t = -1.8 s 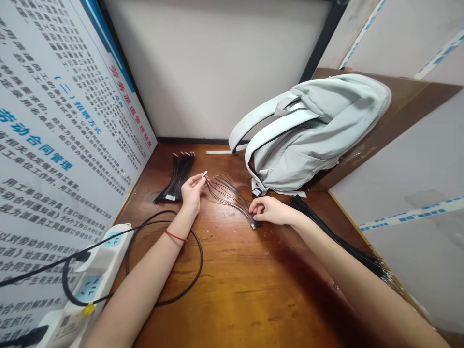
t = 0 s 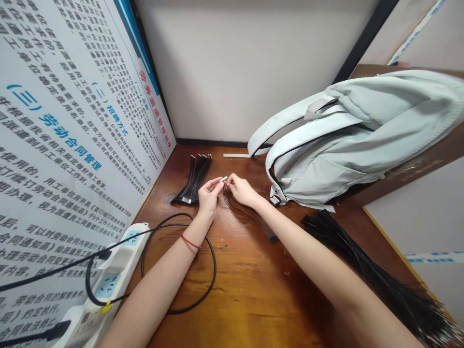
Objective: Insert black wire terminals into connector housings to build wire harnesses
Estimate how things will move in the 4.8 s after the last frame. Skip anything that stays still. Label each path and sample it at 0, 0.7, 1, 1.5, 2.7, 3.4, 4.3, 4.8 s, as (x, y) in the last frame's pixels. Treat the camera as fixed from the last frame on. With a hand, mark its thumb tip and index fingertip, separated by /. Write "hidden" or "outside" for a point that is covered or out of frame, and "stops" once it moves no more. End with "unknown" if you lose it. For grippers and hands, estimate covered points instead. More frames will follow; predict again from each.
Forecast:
left hand: (226, 183)/(222, 178) (226, 183)/(222, 181) (228, 183)/(223, 181) (229, 184)/(225, 182) (231, 186)/(227, 183) (233, 187)/(230, 185) (226, 185)/(221, 178) (229, 183)/(228, 184)

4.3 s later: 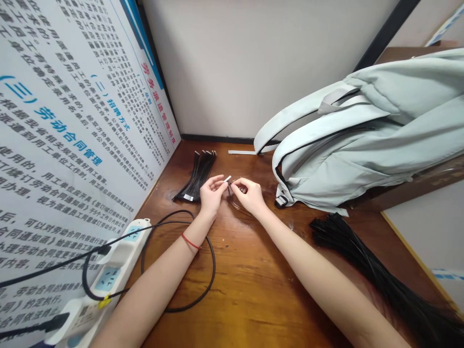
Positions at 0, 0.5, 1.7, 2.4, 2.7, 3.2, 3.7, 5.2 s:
black wire harness with white and black connectors: (246, 213) (249, 211) (245, 204) (245, 203) (246, 206) (243, 206) stops
left hand: (229, 183)/(224, 176) (232, 181)/(231, 182) (223, 176)/(221, 180) (225, 177)/(223, 181) (224, 177)/(223, 180) (226, 178)/(224, 176) stops
right hand: (232, 185)/(231, 189) (233, 188)/(230, 191) (269, 235)/(262, 225) (253, 206)/(250, 208) (230, 190)/(231, 192) (230, 180)/(228, 178) (230, 178)/(231, 180) (228, 181)/(230, 182)

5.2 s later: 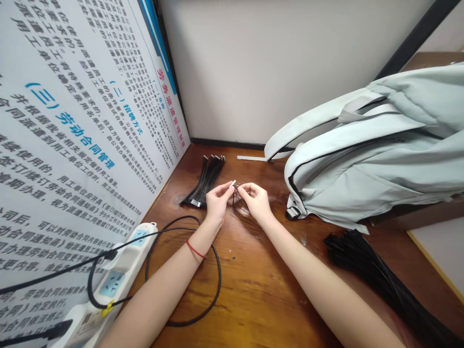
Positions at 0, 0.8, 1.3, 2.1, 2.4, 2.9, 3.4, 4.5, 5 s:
right hand: (237, 189)/(239, 190) (238, 189)/(239, 191) (237, 190)/(236, 191) (275, 229)/(274, 236) (282, 241)/(277, 245) (286, 249)/(275, 244) (287, 246)/(278, 242) (238, 190)/(237, 195) (243, 183)/(241, 184)

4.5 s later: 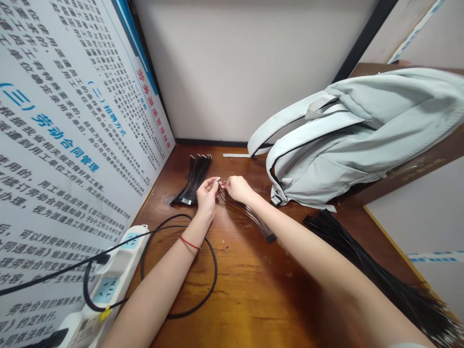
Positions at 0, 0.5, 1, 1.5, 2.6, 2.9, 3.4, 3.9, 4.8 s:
left hand: (221, 181)/(217, 179) (222, 180)/(218, 178) (222, 180)/(219, 179) (223, 182)/(220, 179) (228, 184)/(223, 179) (229, 185)/(226, 180) (226, 183)/(223, 180) (225, 183)/(221, 180) (221, 182)/(218, 179)
right hand: (226, 185)/(226, 190) (230, 179)/(228, 179) (232, 183)/(229, 183) (229, 179)/(229, 182) (227, 182)/(227, 185) (227, 183)/(227, 185) (227, 185)/(226, 185) (244, 204)/(243, 203) (269, 232)/(264, 229)

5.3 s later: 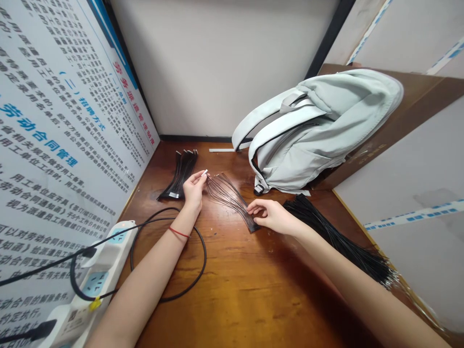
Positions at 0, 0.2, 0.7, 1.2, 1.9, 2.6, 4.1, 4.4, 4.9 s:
left hand: (208, 174)/(205, 172) (208, 174)/(205, 171) (208, 173)/(205, 171) (207, 173)/(205, 171) (212, 175)/(209, 173) (214, 176)/(211, 172) (216, 177)/(213, 173) stops
right hand: (257, 219)/(247, 213) (255, 217)/(246, 213) (238, 196)/(235, 200) (209, 180)/(210, 185) (213, 175)/(215, 176) stops

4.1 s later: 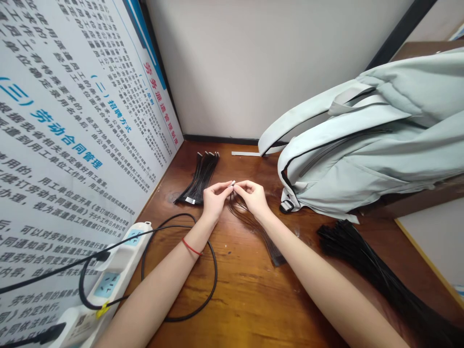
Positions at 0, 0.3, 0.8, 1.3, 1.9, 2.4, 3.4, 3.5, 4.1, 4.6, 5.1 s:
black wire harness with white and black connectors: (254, 221) (254, 222) (255, 221) (254, 220) (256, 223) (255, 220) (252, 221) (252, 220) (252, 219) (248, 213) (248, 214)
left hand: (236, 188)/(233, 182) (237, 188)/(235, 183) (237, 189)/(236, 184) (232, 185)/(230, 182) (237, 190)/(232, 184) (236, 189)/(231, 183) (235, 189)/(230, 183) (236, 189)/(231, 183) (232, 187)/(228, 182) (222, 180)/(217, 180) (224, 181)/(218, 180)
right hand: (233, 187)/(234, 187) (234, 186)/(235, 188) (234, 187)/(236, 190) (237, 193)/(236, 195) (241, 195)/(238, 197) (280, 249)/(274, 243) (279, 254)/(270, 241) (277, 249)/(268, 238) (270, 239)/(265, 235) (271, 226)/(266, 221) (277, 242)/(271, 231)

